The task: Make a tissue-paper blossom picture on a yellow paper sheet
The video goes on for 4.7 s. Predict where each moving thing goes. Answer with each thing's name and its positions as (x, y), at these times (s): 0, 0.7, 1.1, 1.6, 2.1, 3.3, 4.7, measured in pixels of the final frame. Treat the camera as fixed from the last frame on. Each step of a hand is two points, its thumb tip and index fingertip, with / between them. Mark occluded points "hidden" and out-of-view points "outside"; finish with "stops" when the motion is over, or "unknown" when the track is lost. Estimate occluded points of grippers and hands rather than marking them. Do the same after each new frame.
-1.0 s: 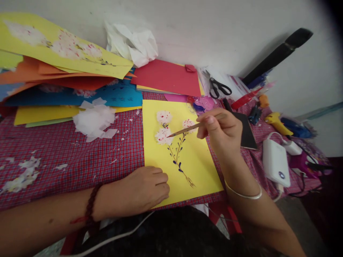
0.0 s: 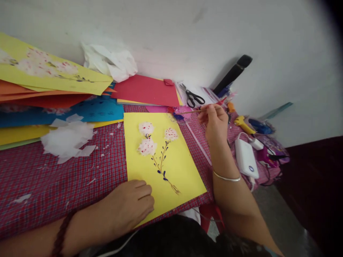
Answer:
thin wooden stick: (192, 111) (180, 114) (160, 143) (168, 139) (168, 138) (167, 135) (170, 128)
right hand: (207, 103)/(201, 110) (196, 107)/(189, 113) (171, 127)/(167, 133) (178, 121)/(176, 130) (181, 121)/(177, 129) (175, 129)/(171, 134) (187, 112)/(180, 120)

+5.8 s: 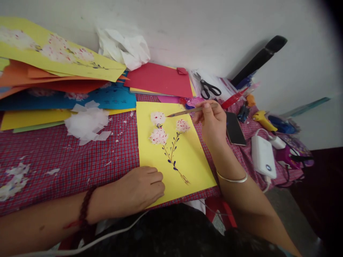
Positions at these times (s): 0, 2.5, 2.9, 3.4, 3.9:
thin wooden stick: (185, 112) hidden (203, 136) (203, 149) (206, 146)
left hand: (162, 190)/(155, 197) (162, 188)/(156, 196) (142, 162)/(140, 154) (146, 132)/(142, 135) (133, 124)/(132, 123)

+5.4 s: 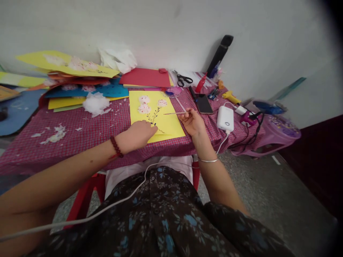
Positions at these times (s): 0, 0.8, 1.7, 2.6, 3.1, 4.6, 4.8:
yellow sheet with blossom picture: (154, 116) (155, 127) (157, 130) (156, 130) (156, 130) (155, 133) (154, 132)
left hand: (148, 133)/(151, 133) (152, 163)/(153, 159) (142, 153)/(143, 168) stops
right hand: (190, 108)/(189, 110) (190, 106)/(190, 111) (183, 109)/(181, 111) (183, 110)/(181, 112) (187, 107)/(184, 112) (195, 105)/(191, 111) (192, 106)/(190, 111)

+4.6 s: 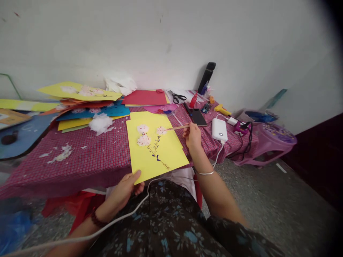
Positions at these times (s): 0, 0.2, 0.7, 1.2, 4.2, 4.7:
thin wooden stick: (178, 128) (176, 128) (173, 124) (178, 128) (179, 110) (179, 112)
yellow sheet with blossom picture: (154, 147) (154, 147) (155, 148) (154, 148) hidden (139, 134)
left hand: (143, 170)/(143, 185) (142, 170)/(142, 184) (147, 177)/(145, 191) (145, 172)/(146, 176) unknown
right hand: (189, 120)/(186, 125) (187, 121)/(185, 125) (182, 123)/(183, 124) (184, 121)/(183, 127) (188, 107)/(187, 108) (184, 107)/(186, 106)

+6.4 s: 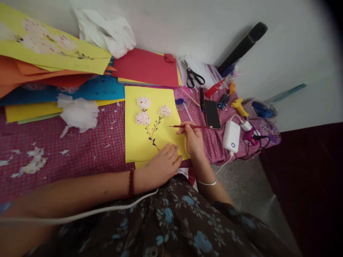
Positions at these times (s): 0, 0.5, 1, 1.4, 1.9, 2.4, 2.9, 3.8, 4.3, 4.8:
red pencil: (191, 126) (187, 129) (190, 133) (186, 135) stops
right hand: (187, 123)/(182, 125) (182, 126)/(178, 127) (179, 132)/(175, 133) (176, 133)/(172, 134) (176, 133)/(172, 135) stops

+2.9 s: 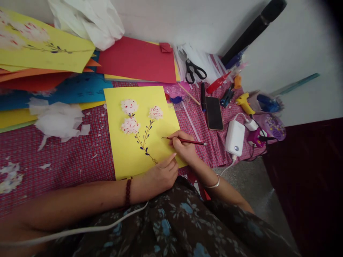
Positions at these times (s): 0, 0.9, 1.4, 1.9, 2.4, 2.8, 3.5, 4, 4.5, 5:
red pencil: (184, 141) (185, 141) (187, 141) (186, 141) (185, 141) (189, 136) (187, 147) stops
right hand: (173, 138)/(169, 140) (173, 139)/(169, 141) (175, 138)/(170, 141) (174, 138)/(170, 141) (175, 139)/(170, 142) (181, 130)/(175, 135) (175, 144)/(173, 146) stops

